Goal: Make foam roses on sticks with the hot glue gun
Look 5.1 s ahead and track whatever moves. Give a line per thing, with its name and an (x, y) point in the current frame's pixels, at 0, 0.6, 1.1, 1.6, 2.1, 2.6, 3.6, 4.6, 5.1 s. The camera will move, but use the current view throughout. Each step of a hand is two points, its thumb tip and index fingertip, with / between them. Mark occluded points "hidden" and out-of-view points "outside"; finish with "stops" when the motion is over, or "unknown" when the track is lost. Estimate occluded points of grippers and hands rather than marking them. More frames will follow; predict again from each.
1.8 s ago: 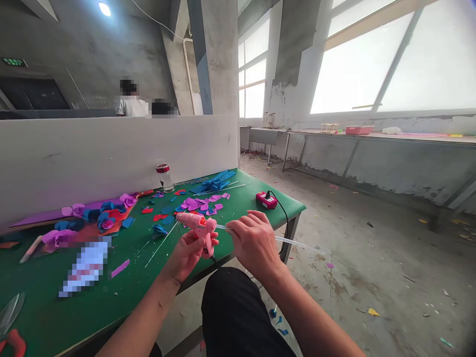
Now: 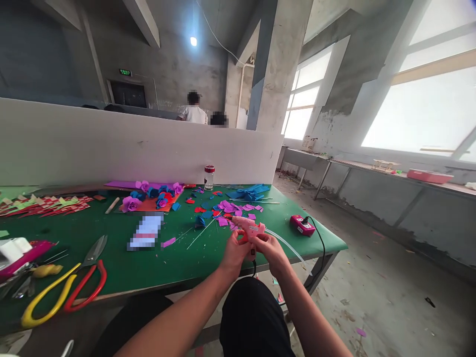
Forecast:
pink hot glue gun: (248, 228) (266, 231) (266, 234) (251, 225) (263, 234) stops
long translucent glue stick: (286, 243) (307, 250) (315, 249) (308, 246) stops
blue foam rose: (200, 222) (200, 222) (200, 222) (202, 205) (207, 205) (198, 223) (202, 228) (201, 229) (202, 218)
left hand: (260, 242)/(247, 237) (239, 233)/(238, 232) (191, 231)/(190, 232) (195, 213)/(196, 216) (209, 211)/(208, 213) (199, 224)/(198, 230) (197, 229)/(198, 233) (196, 232)/(196, 238) (202, 228)/(202, 231)
right hand: (249, 237)/(247, 243) (262, 233)/(261, 238) (264, 233)/(270, 240) (248, 221)/(246, 227) (218, 208)/(216, 213) (213, 221)/(209, 220) (201, 229)/(202, 228) (201, 232)/(200, 232) (199, 227)/(202, 229)

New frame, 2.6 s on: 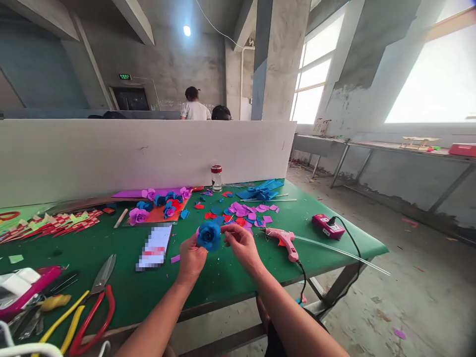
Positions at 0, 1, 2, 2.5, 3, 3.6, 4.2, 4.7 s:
blue foam rose: (209, 235) (214, 242) (212, 243) (212, 231) (221, 222) (203, 232) (190, 225) (190, 232)
left hand: (210, 237)/(210, 243) (208, 245)/(210, 249) (208, 248)/(208, 255) (214, 244)/(215, 246) (205, 238)/(204, 233) (211, 246)/(212, 240) (204, 236)/(201, 234) (208, 238)/(206, 240)
right hand: (225, 233)/(220, 232) (213, 246)/(214, 243) (213, 250)/(212, 250) (210, 244)/(214, 244) (219, 234)/(218, 236) (209, 245)/(210, 256) (214, 242)/(214, 243) (258, 194)/(259, 197)

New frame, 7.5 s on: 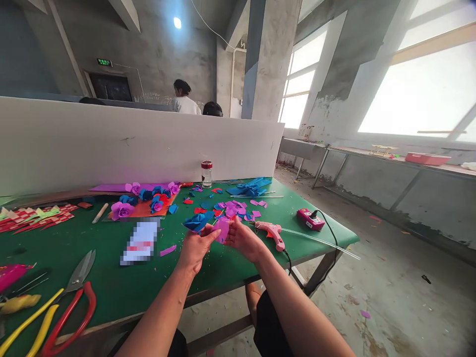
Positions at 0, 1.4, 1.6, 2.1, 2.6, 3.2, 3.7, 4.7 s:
purple foam petal: (222, 229) (189, 229) (194, 231) (191, 230) (190, 230) (185, 231) (184, 230) (181, 230)
left hand: (225, 229)/(216, 234) (209, 230)/(205, 238) (211, 232)/(206, 239) (208, 230)/(206, 237) (207, 230)/(204, 239) (203, 227)/(201, 237) (202, 229)/(199, 241) (200, 229)/(198, 240)
right hand: (230, 222)/(224, 227) (244, 204)/(240, 201) (231, 210)/(230, 208) (238, 210)/(236, 210) (243, 202)/(241, 200) (223, 208)/(219, 208) (239, 226)/(235, 224) (245, 198)/(242, 199)

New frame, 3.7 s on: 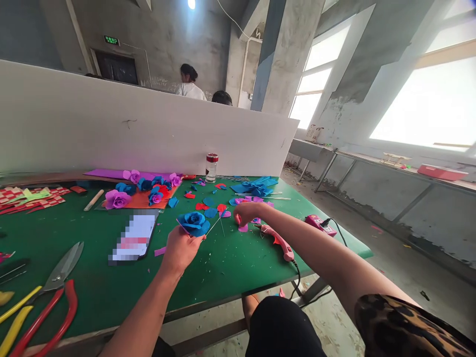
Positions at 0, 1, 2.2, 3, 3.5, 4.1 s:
right hand: (244, 227)/(239, 225) (251, 197)/(248, 198) (255, 201)/(256, 200) (255, 198)/(257, 196) (262, 193)/(261, 192) (256, 203)/(250, 202)

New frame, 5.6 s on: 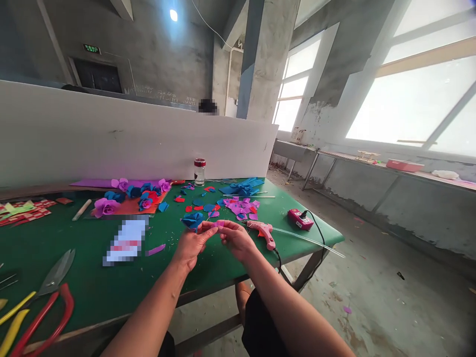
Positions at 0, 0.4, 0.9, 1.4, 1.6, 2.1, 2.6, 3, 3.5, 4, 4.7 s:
pink hot glue gun: (263, 230) (263, 230) (263, 230) (263, 230) (263, 230) (267, 229) (259, 219) (256, 227) (246, 239) (243, 240) (242, 240)
long translucent glue stick: (309, 240) (309, 240) (309, 240) (309, 240) (309, 240) (309, 240) (293, 220) (301, 232) (312, 221) (305, 216) (300, 217)
blue foam rose: (193, 220) (199, 221) (205, 223) (202, 219) (211, 222) (218, 222) (218, 223) stops
purple foam petal: hidden hidden (200, 230) (197, 230) (206, 228) (213, 223) stops
purple foam petal: (219, 226) (218, 238) (218, 243) (216, 244) (222, 245) (224, 247) (221, 248) stops
left hand: (220, 226)/(215, 228) (221, 234)/(213, 236) (215, 240)/(213, 245) (214, 242)/(211, 245) (223, 242)/(216, 244) (222, 243)/(217, 243) (220, 246)/(216, 245) (215, 248)/(214, 247) stops
right hand: (219, 229)/(219, 225) (221, 238)/(223, 239) (220, 246)/(225, 244) (242, 229)/(242, 231) (280, 227)/(278, 231) (264, 232)/(273, 243) (263, 231)/(262, 231) (260, 234)/(256, 234) (250, 246)/(248, 241) (247, 247)/(243, 245) (247, 248)/(242, 245)

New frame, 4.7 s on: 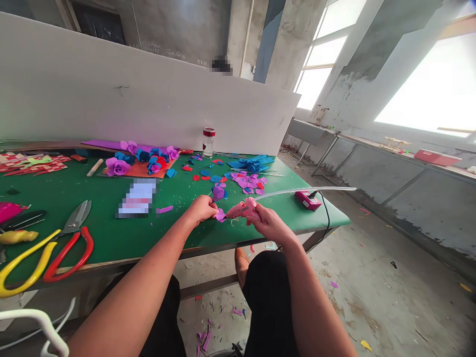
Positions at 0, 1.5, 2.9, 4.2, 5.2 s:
pink hot glue gun: (244, 209) (246, 208) (246, 208) (246, 208) (252, 203)
long translucent glue stick: (308, 189) (311, 186) (312, 184) (313, 184) (296, 193)
left hand: (217, 215)/(216, 214) (216, 215)/(216, 214) (218, 216)/(216, 214) (218, 216)/(216, 215) (224, 208)/(216, 205)
right hand: (248, 215)/(244, 213) (248, 214)/(248, 215) (249, 214)/(246, 213) (249, 213)/(247, 213) (254, 205)/(255, 211)

